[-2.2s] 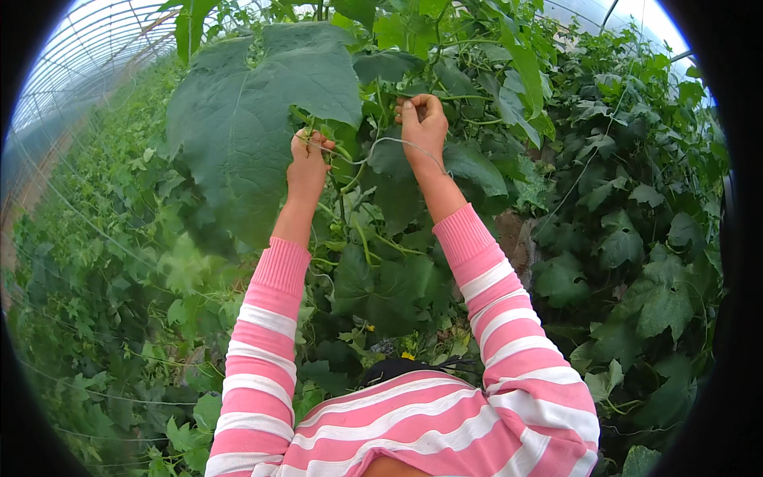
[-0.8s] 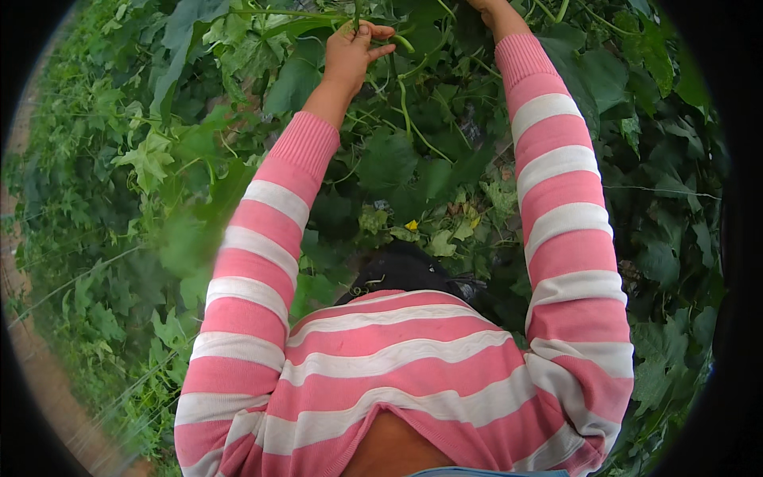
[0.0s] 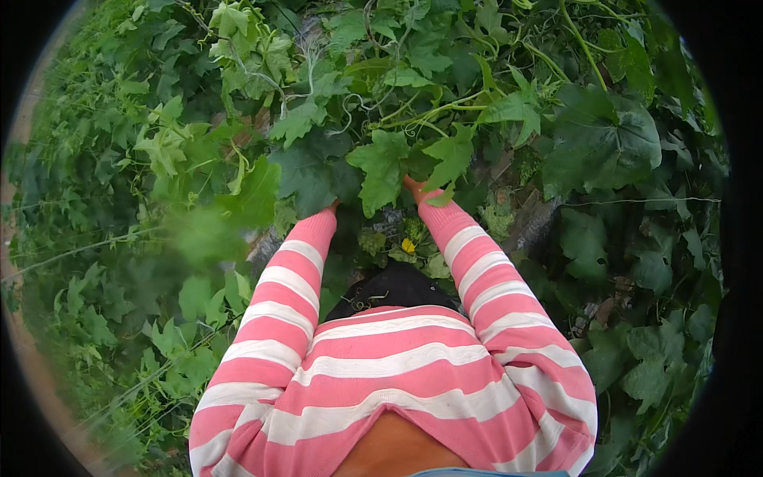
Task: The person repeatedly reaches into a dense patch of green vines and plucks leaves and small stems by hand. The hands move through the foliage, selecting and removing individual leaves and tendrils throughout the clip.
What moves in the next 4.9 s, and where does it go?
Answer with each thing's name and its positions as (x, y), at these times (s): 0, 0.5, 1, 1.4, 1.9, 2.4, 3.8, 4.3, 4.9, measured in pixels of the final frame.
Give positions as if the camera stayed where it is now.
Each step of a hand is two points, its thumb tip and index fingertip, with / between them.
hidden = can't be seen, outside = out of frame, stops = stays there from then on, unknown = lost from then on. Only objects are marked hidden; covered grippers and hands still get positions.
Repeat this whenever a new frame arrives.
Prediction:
leafy green vine shoot: (312, 137) (321, 120) (318, 100) (310, 107) (311, 118) (310, 116) (295, 122) (343, 121) (342, 99)
leafy green vine shoot: (447, 137) (392, 84) (360, 58) (377, 44) (364, 60) (357, 80) (364, 86) (380, 93) (387, 111)
left hand: (345, 172)/(342, 164) (346, 183)/(340, 176) (360, 153)/(351, 150) (376, 136)/(371, 141) (369, 141)/(362, 139) (371, 172)/(357, 164) (347, 131)/(346, 131) (361, 147)/(365, 142) (364, 167)/(364, 155)
right hand: (387, 145)/(386, 140) (358, 150)/(352, 139) (377, 89)/(371, 94) (397, 72)/(390, 78) (388, 99)/(381, 100) (361, 142)/(363, 144) (381, 133)/(383, 134) (384, 121)/(375, 124) (369, 136)/(368, 136)

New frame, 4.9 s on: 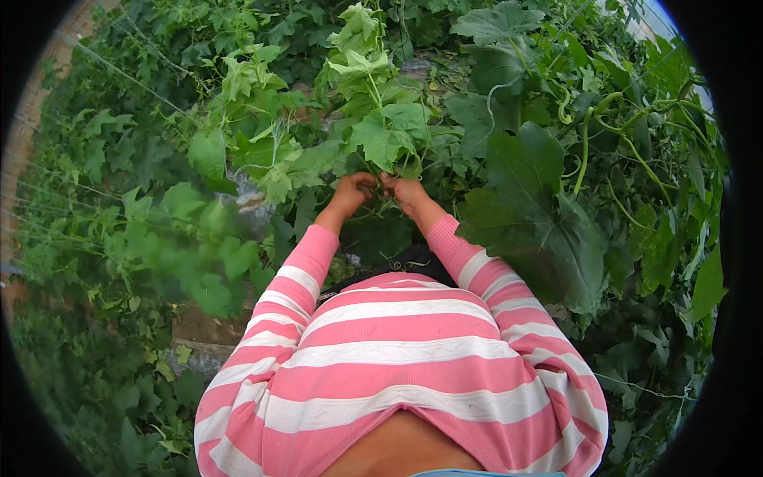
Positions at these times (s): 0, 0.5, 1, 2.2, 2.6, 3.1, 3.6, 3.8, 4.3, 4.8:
leafy green vine shoot: (381, 131) (364, 151) (377, 163) (352, 165) (345, 159) (370, 145) (367, 143) (369, 143) (347, 141) (354, 141)
leafy green vine shoot: (408, 161) hidden hidden (416, 147) (409, 145) stops
left hand: (364, 193)/(370, 184) (355, 158)/(358, 153) (361, 169)/(364, 166) (348, 197)/(348, 185) (354, 186)/(351, 177) (359, 188)/(361, 177) (351, 185)/(357, 176) (349, 186)/(357, 178) (334, 137)/(339, 131) (337, 147)/(338, 143)
right hand: (380, 170)/(381, 170) (369, 168)/(361, 175) (382, 175)/(374, 180) (415, 172)/(414, 171) (435, 182)/(461, 171) (372, 140)/(373, 153) (375, 151)/(378, 144) (374, 139)/(369, 141) (358, 168)/(350, 163) (352, 156)/(346, 153)

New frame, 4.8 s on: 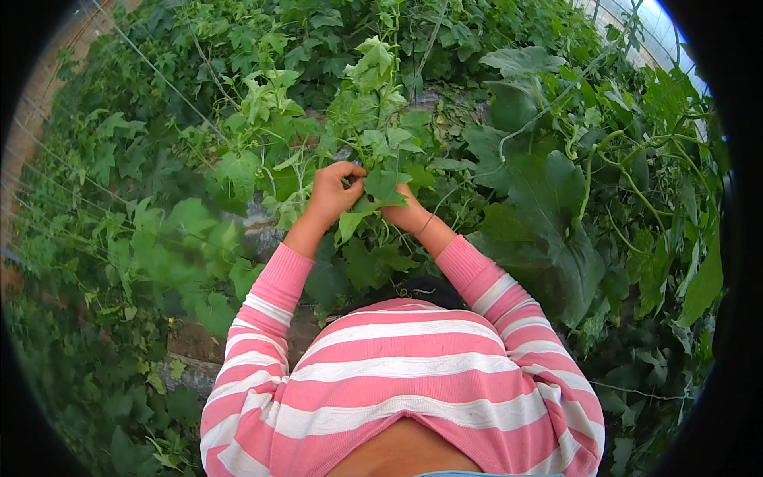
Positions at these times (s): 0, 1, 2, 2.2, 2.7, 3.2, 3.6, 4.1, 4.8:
leafy green vine shoot: (376, 173) (360, 229) (363, 157) (352, 154) (350, 146) (331, 181) (342, 159) (379, 149) (364, 154)
leafy green vine shoot: (439, 181) (439, 181) (439, 181) (439, 181) (439, 181) (439, 181) (439, 181) (446, 212) (428, 197)
left hand: (359, 177)/(360, 174) (360, 170)/(361, 170) (350, 164)/(352, 157) (337, 163)/(349, 161) (342, 163)/(352, 157) (344, 179)/(345, 177) (345, 180)/(347, 175) (342, 268)/(345, 262) (397, 238)/(400, 228)
right hand: (373, 187)/(367, 184) (274, 175)/(258, 140) (380, 153)/(379, 146) (370, 147)/(365, 146) (354, 160)/(350, 148) (360, 126)/(340, 86) (438, 154)/(434, 158) (436, 228)/(434, 230) (402, 231)/(401, 226)

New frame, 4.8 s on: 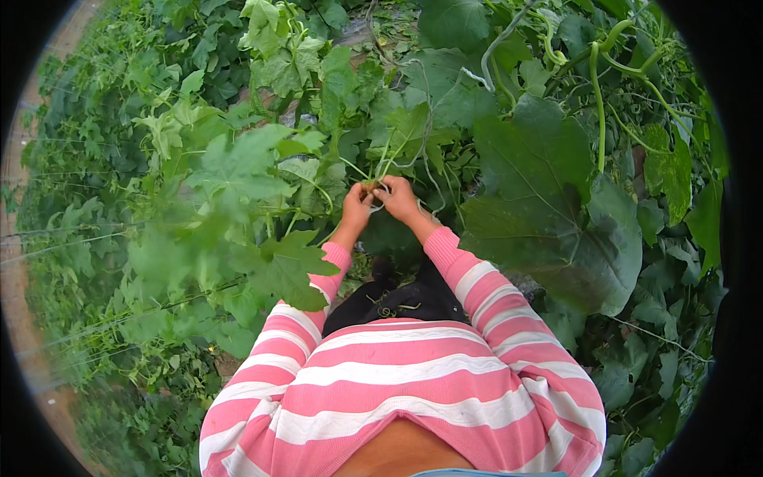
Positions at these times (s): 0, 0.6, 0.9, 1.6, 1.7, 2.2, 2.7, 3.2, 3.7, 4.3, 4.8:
leafy green vine shoot: (387, 153) (380, 154) (380, 154) (386, 152) (388, 151) (381, 160) (372, 145) (347, 125) (350, 129) (350, 138) (334, 128)
left hand: (376, 198)/(374, 185) (376, 202)/(372, 191) (377, 198)/(370, 186) (385, 196)/(382, 195) (385, 196)/(378, 197) (377, 189)/(370, 210) (360, 198)/(364, 192) (346, 153)/(350, 154) (357, 160)/(354, 149) (322, 149)/(314, 139) (348, 143)/(354, 142)
right hand: (376, 192)/(374, 187) (381, 203)/(377, 194) (386, 196)/(387, 190) (400, 183)/(400, 182) (401, 180)/(399, 178) (385, 159)/(389, 149) (367, 174)/(364, 164) (370, 180)/(374, 175) (374, 172)/(378, 162) (369, 176)/(367, 170) (358, 130)/(355, 124)

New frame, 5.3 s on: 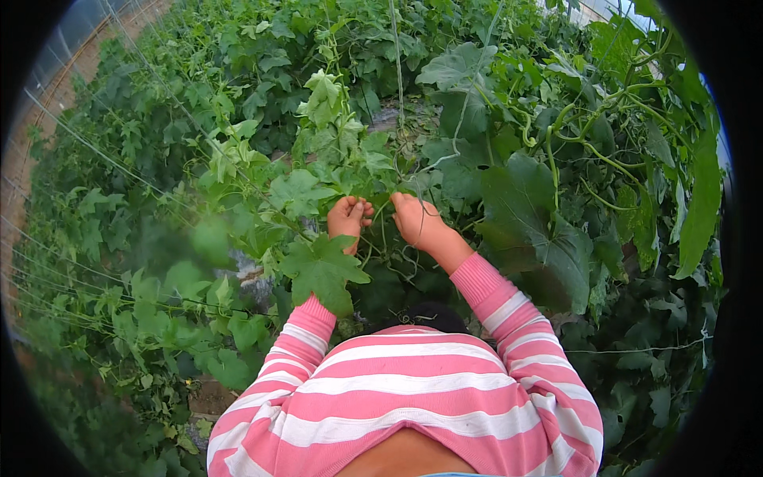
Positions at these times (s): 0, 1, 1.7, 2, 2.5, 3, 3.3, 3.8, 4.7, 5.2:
leafy green vine shoot: (367, 179) (373, 192) (384, 198) (365, 188) (375, 200) (374, 205) (384, 193) hidden hidden hidden
thick-stemmed leafy vine: hidden hidden hidden hidden hidden (607, 120) (607, 120) (607, 150) (619, 108) (610, 110)
left hand: (361, 201)/(364, 199) (362, 207)/(361, 205) (375, 216)/(378, 215) (357, 203)/(365, 195) (364, 220)/(370, 213) (374, 233)/(372, 229) (493, 206)/(498, 199) (580, 143)/(584, 159) (560, 145)/(555, 145) (496, 106)/(505, 115)
right hand: (399, 211)/(399, 205) (385, 225)/(384, 233) (386, 199)/(389, 197) (375, 197)/(372, 196) (378, 206)/(378, 195) (523, 152)/(519, 156) (575, 178)/(566, 180) (588, 163)/(585, 153) (607, 110)/(603, 110) (583, 123)/(578, 124)

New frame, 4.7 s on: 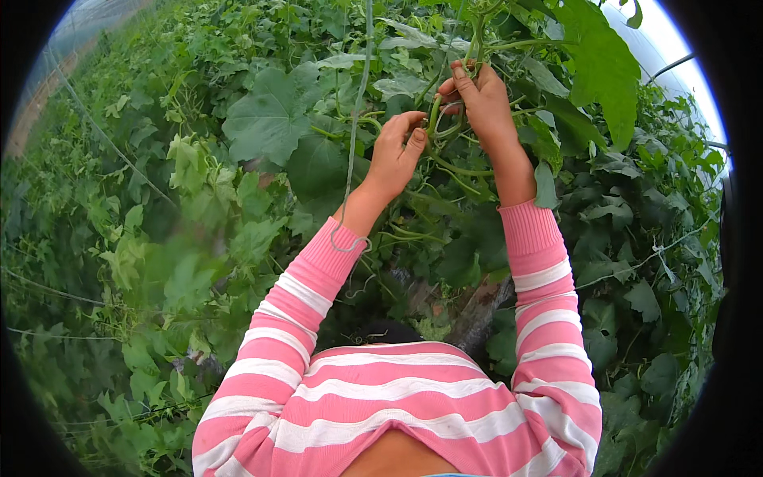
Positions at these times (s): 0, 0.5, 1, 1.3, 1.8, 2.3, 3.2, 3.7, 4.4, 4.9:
vine shoot with pale leaves: hidden hidden (323, 94) (308, 136) (285, 196) (296, 210) (289, 227) (297, 228) (318, 212) (327, 196)
thick-stemmed leafy vine: (471, 60) (454, 71) (419, 115) (430, 225) (359, 194) (367, 177) (375, 176) (371, 184) (406, 196) (411, 161)
left hand: (415, 126)/(412, 126) (345, 107)/(358, 111) (305, 83)/(308, 80) (312, 162)/(312, 158) (312, 220)/(311, 217) (312, 220)/(312, 217) (294, 224)/(300, 220) (305, 217)/(309, 213) (325, 211)/(329, 206) (327, 198)/(330, 192)
right hand: (458, 67)/(456, 68) (429, 96)/(426, 97) (386, 139)/(388, 134) (380, 202)/(379, 197) (367, 194)/(365, 191) (362, 211)/(363, 218) (376, 211)/(372, 213) (372, 224)/(372, 220) (408, 237)/(409, 232) (358, 180)/(357, 175)

